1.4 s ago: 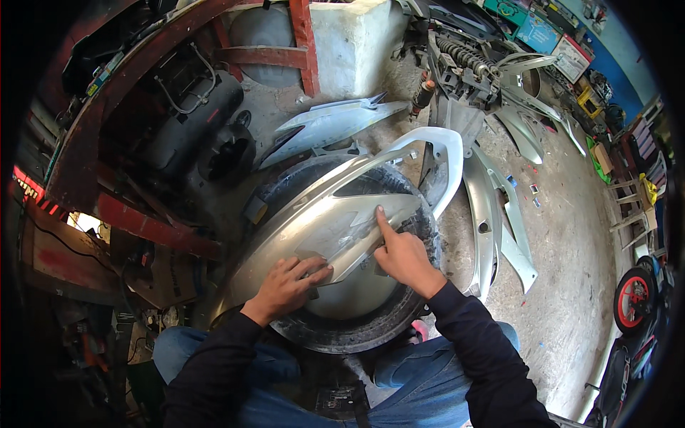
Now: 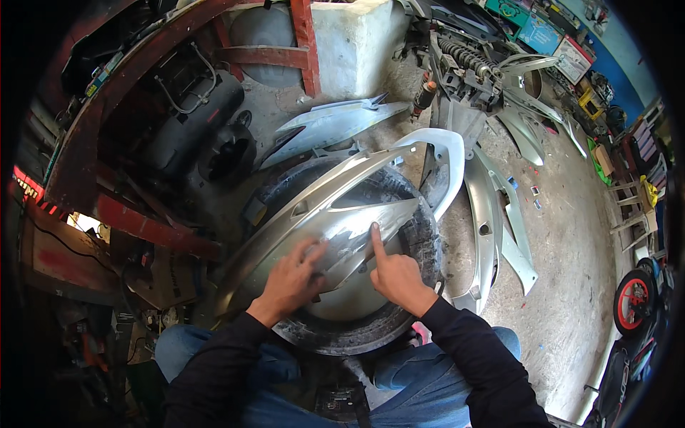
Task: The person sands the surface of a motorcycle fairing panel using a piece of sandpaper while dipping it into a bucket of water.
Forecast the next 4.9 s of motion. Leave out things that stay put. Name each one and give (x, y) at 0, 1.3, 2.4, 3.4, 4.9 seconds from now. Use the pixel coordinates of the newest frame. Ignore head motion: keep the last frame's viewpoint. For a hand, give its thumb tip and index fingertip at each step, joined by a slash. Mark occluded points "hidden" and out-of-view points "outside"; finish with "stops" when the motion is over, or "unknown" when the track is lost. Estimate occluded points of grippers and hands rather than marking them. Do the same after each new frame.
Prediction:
silver motorcycle fairing panel: (321, 230) (314, 237) (309, 230) (300, 233) (322, 223)
small gray piece of sandpaper: hidden hidden (358, 259) (339, 240) (361, 223)
left hand: (323, 284)/(326, 241) (340, 287)/(340, 236) (346, 276)/(362, 261) (338, 266)/(333, 231) (320, 246)/(296, 198)
right hand: (379, 268)/(381, 221) (390, 223)/(392, 208) (380, 230)/(372, 211) (377, 223)/(368, 206) (366, 240)/(358, 222)

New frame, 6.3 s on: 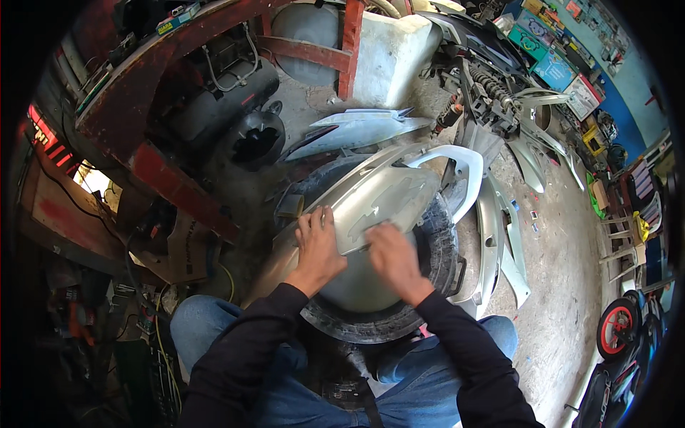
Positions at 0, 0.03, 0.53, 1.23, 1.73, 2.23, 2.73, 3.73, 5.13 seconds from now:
small gray piece of sandpaper: (375, 230) (365, 239) (368, 237) (363, 236) (361, 240) (367, 235) (380, 226) (403, 216) (361, 235)
right hand: (379, 242)/(375, 226) (376, 244)/(371, 229) (374, 249)/(370, 236) (368, 250)/(362, 231) (362, 253)/(359, 233) (374, 245)/(372, 227) (379, 238)/(381, 217) (386, 232)/(391, 213) (363, 245)/(361, 224)

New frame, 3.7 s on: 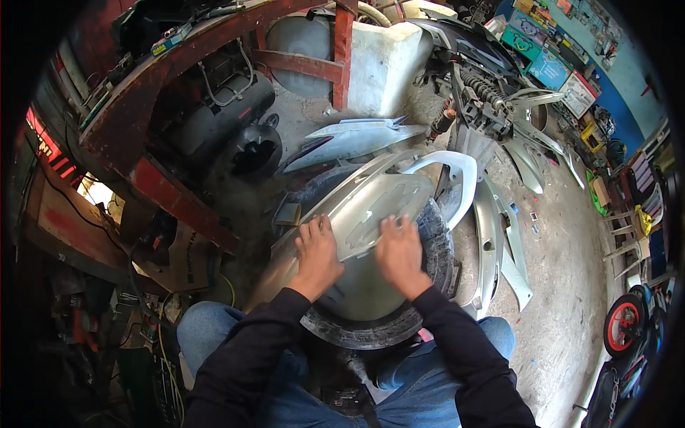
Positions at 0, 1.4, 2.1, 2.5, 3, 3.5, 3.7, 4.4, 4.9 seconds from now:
small gray piece of sandpaper: (397, 223) (355, 243) (357, 233) (371, 214) (369, 214) (371, 219) (356, 232) (352, 242) (353, 243)
right hand: (380, 240)/(385, 220) (357, 253)/(356, 232) (358, 246)/(354, 225) (356, 245)/(352, 225) (357, 242)/(356, 220) (355, 251)/(352, 230) (357, 246)/(353, 223) (355, 255)/(348, 235) (362, 253)/(355, 233)

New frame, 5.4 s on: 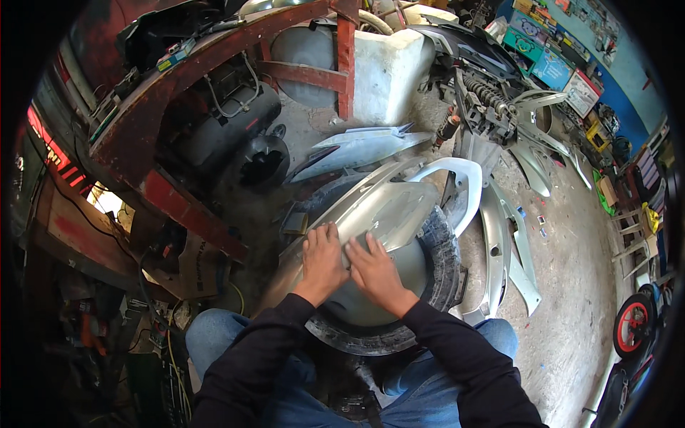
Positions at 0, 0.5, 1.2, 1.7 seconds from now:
small gray piece of sandpaper: (360, 242) (371, 237) (376, 228) (388, 234)
right hand: (363, 261)/(357, 241) (364, 263)/(362, 240) (366, 249)/(370, 226) (383, 252)/(381, 238)

